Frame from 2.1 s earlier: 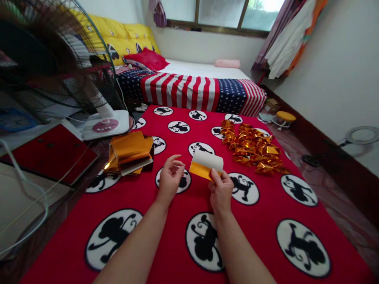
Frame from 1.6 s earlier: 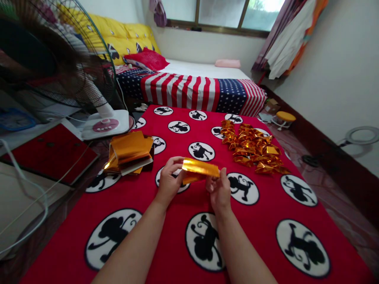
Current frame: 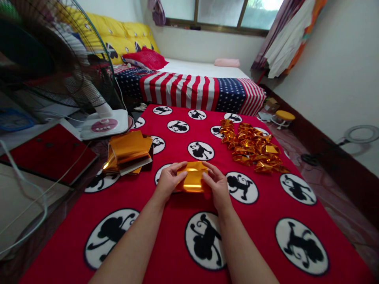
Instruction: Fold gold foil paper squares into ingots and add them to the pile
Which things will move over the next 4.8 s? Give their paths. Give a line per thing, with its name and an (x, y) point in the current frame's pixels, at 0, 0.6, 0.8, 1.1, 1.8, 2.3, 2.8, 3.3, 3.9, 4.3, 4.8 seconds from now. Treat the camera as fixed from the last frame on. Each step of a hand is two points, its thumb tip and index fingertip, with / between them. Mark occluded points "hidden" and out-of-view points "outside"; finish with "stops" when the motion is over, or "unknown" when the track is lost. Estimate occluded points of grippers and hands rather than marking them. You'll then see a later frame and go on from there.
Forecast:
left hand: (189, 173)/(188, 164) (189, 173)/(188, 165) (189, 173)/(189, 165) (191, 177)/(191, 167) (190, 173)/(191, 173) (188, 171)/(189, 172) (191, 173)/(188, 161) (189, 173)/(188, 168) (188, 172)/(186, 170) stops
right hand: (203, 174)/(203, 163) (201, 175)/(202, 167) (200, 175)/(202, 169) (201, 176)/(202, 170) (199, 176)/(199, 173) (202, 174)/(203, 173) (202, 174)/(207, 165) (202, 174)/(205, 170) (202, 173)/(203, 173) stops

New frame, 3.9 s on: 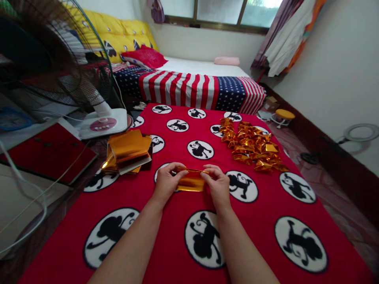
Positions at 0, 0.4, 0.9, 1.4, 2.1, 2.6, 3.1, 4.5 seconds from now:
gold foil paper sheet: (192, 180) (192, 180) (192, 181) (191, 185) (192, 187) (193, 184) (191, 187) (192, 188)
left hand: (187, 171)/(186, 169) (187, 170)/(185, 171) (188, 170)/(185, 171) (192, 175)/(190, 173) (192, 176)/(190, 171) (189, 173)/(188, 165) (192, 176)/(190, 169) (190, 174)/(191, 175)
right hand: (202, 172)/(203, 172) (201, 172)/(203, 173) (201, 172)/(203, 174) (199, 174)/(201, 175) (198, 176)/(198, 178) (200, 175)/(200, 176) (198, 177)/(198, 179) (194, 179)/(197, 177)

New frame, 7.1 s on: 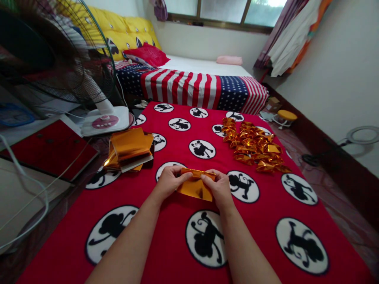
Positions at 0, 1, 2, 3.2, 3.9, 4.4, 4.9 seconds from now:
gold foil paper sheet: (195, 185) (192, 179) (194, 187) (202, 182) (195, 194) (193, 187) (194, 195)
left hand: (193, 175)/(192, 175) (189, 171)/(188, 172) (190, 173)/(190, 177) (180, 167)/(183, 170) (192, 176)/(193, 178) (189, 172)/(189, 173) (192, 181)/(194, 182)
right hand: (201, 175)/(203, 178) (204, 173)/(208, 173) (200, 177)/(203, 180) (209, 173)/(212, 176) (198, 177)/(200, 181) (201, 174)/(202, 178) (195, 179)/(198, 184)

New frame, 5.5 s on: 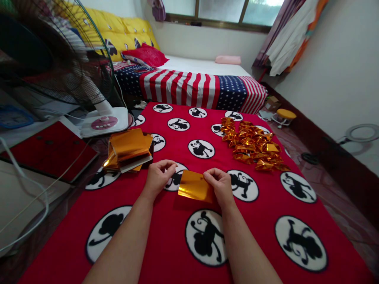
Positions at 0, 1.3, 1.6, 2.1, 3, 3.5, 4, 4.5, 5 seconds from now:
gold foil paper sheet: (196, 186) (192, 180) (190, 181) (201, 167) (187, 169) (185, 181) (183, 180) (184, 173) (184, 177)
left hand: (178, 166)/(179, 168) (190, 172)/(188, 168) (192, 176)/(187, 159) (175, 160)/(174, 158) (187, 166)/(189, 171) (183, 168)/(184, 172) (179, 163)/(184, 166) (181, 162)/(177, 155) (180, 168)/(180, 158)
right hand: (203, 173)/(205, 179) (197, 174)/(198, 176) (195, 175)/(196, 178) (211, 168)/(211, 169) (199, 178)/(191, 176) (204, 175)/(202, 162) (202, 176)/(196, 173) (202, 180)/(192, 176) (196, 188)/(191, 186)

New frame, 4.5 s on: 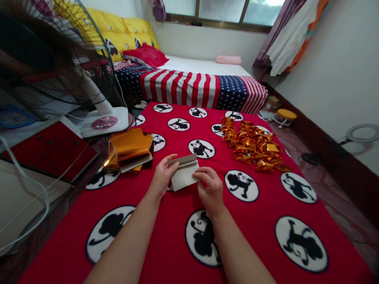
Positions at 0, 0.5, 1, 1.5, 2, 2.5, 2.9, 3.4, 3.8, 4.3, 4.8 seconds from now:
left hand: (181, 162)/(177, 155) (180, 168)/(180, 158) (184, 177)/(184, 168) (178, 177)/(179, 179) (175, 174)/(175, 177) (173, 174)/(174, 177) (171, 174)/(173, 177) stops
right hand: (202, 180)/(192, 176) (196, 188)/(191, 186) (190, 178)/(191, 181) (196, 177)/(198, 180) (199, 176)/(199, 180) stops

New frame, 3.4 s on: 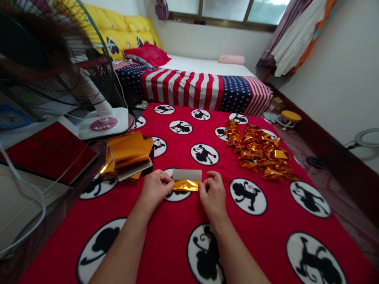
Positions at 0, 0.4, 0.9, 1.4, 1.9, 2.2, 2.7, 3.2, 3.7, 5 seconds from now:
left hand: (170, 183)/(173, 185) (170, 183)/(173, 186) (170, 183)/(172, 187) (170, 184)/(171, 187) (170, 183)/(171, 186) (171, 183)/(170, 182) (176, 181)/(176, 182) (183, 185)/(175, 182) stops
right hand: (202, 182)/(203, 189) (202, 182)/(203, 189) (202, 182)/(203, 189) (203, 182)/(203, 189) (203, 182)/(203, 189) (203, 183)/(203, 189) (202, 183)/(203, 189) (203, 182)/(203, 189) (204, 182)/(204, 189) (198, 184)/(196, 185)

